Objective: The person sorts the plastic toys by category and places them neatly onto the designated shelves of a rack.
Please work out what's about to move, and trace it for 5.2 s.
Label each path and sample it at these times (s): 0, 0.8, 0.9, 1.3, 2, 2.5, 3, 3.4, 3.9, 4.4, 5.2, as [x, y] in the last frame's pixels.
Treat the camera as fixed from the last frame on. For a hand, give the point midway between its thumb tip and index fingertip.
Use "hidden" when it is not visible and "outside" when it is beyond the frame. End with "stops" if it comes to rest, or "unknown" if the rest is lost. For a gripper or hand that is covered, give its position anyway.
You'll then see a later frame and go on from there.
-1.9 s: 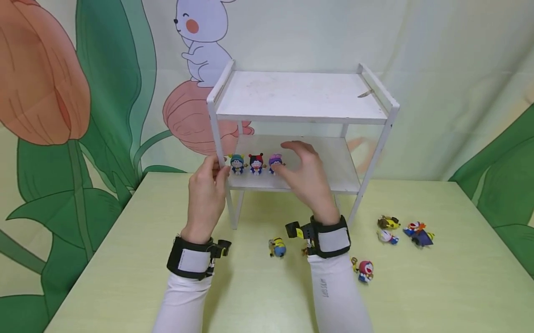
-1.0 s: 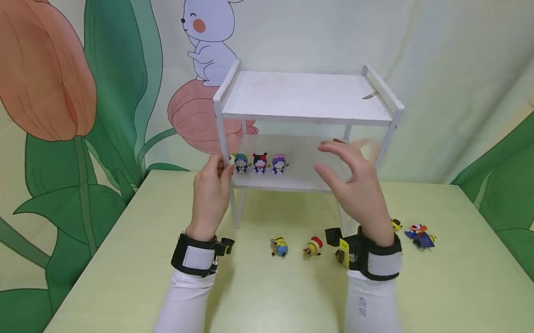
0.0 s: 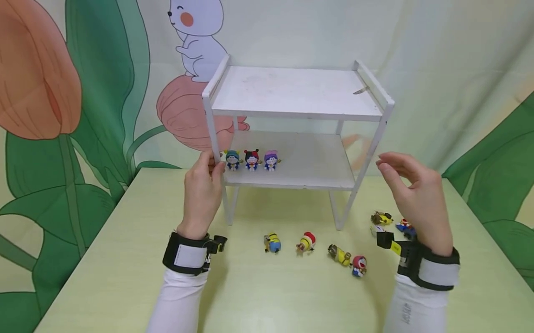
white-haired Doraemon figurine: [378, 230] [378, 230] [378, 230] [378, 230] [379, 237] [378, 238] [384, 212] [390, 201] [389, 195] [378, 194] [336, 178]
right hand: [360, 162] [365, 189] [365, 194] [360, 212] [353, 223] [354, 222] [360, 203] [367, 190] [367, 184] [356, 184] [319, 172]

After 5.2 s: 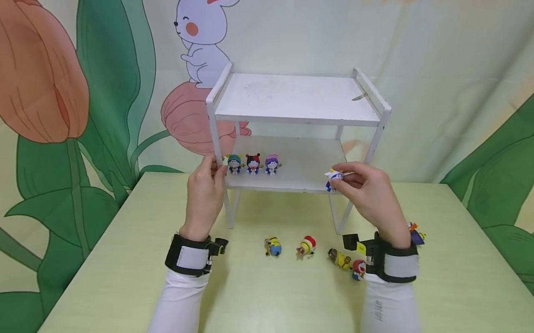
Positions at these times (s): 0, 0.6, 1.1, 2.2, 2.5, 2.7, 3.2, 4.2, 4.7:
white-haired Doraemon figurine: [334, 179] [316, 165] [303, 164] [288, 164] stops
right hand: [319, 176] [303, 163] [291, 160] [279, 161] [280, 162] [281, 162] [280, 162] [283, 165] [297, 166]

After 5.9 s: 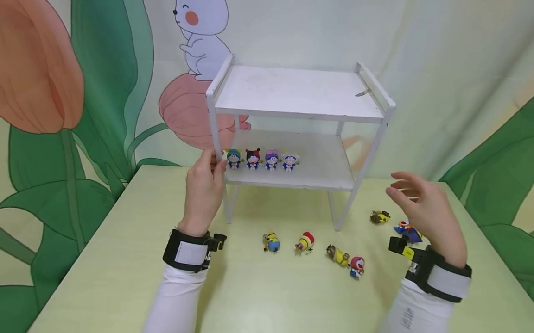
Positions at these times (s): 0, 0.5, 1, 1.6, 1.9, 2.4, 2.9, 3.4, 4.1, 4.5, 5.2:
orange-haired Doraemon figurine: [404, 227] [404, 227] [404, 227] [404, 227] [401, 227] [401, 228] [405, 213] [409, 196] [417, 175] [400, 167] [362, 167]
right hand: [369, 180] [382, 197] [379, 206] [388, 207] [385, 212] [382, 214] [381, 204] [387, 188] [395, 170] [378, 164] [346, 166]

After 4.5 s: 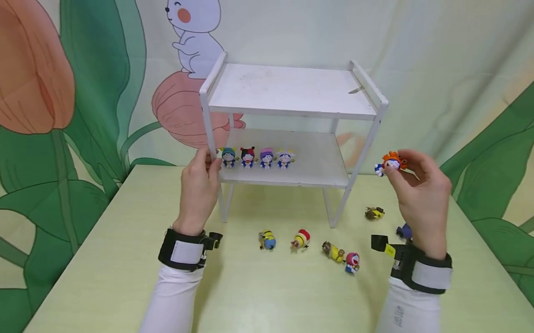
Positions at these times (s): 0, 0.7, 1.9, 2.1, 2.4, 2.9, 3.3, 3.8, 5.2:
orange-haired Doraemon figurine: [390, 164] [355, 164] [320, 159] [317, 155] [313, 156] [310, 158] [307, 158] stops
right hand: [372, 161] [340, 164] [307, 157] [304, 153] [301, 154] [296, 156] stops

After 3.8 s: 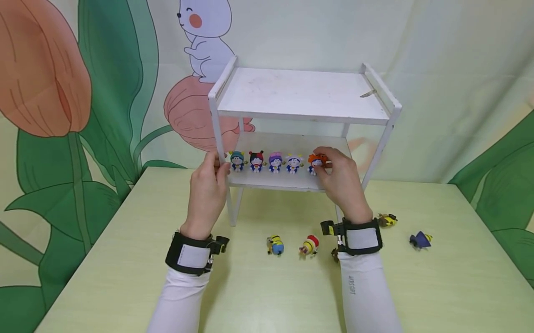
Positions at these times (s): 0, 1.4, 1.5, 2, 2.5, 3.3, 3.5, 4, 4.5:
right hand: [302, 161] [302, 162] [302, 162] [311, 162] [329, 168] [356, 181] [352, 186] [333, 226] [345, 242]

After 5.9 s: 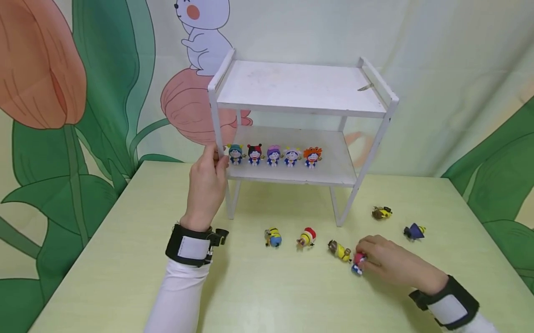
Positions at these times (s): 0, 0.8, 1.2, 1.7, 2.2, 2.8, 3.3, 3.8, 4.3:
pink-haired Doraemon figurine: [359, 263] [350, 236] [343, 211] [330, 180] [336, 157] [334, 153] [333, 156] stops
right hand: [342, 251] [331, 230] [326, 207] [317, 179] [322, 157] [319, 153] stops

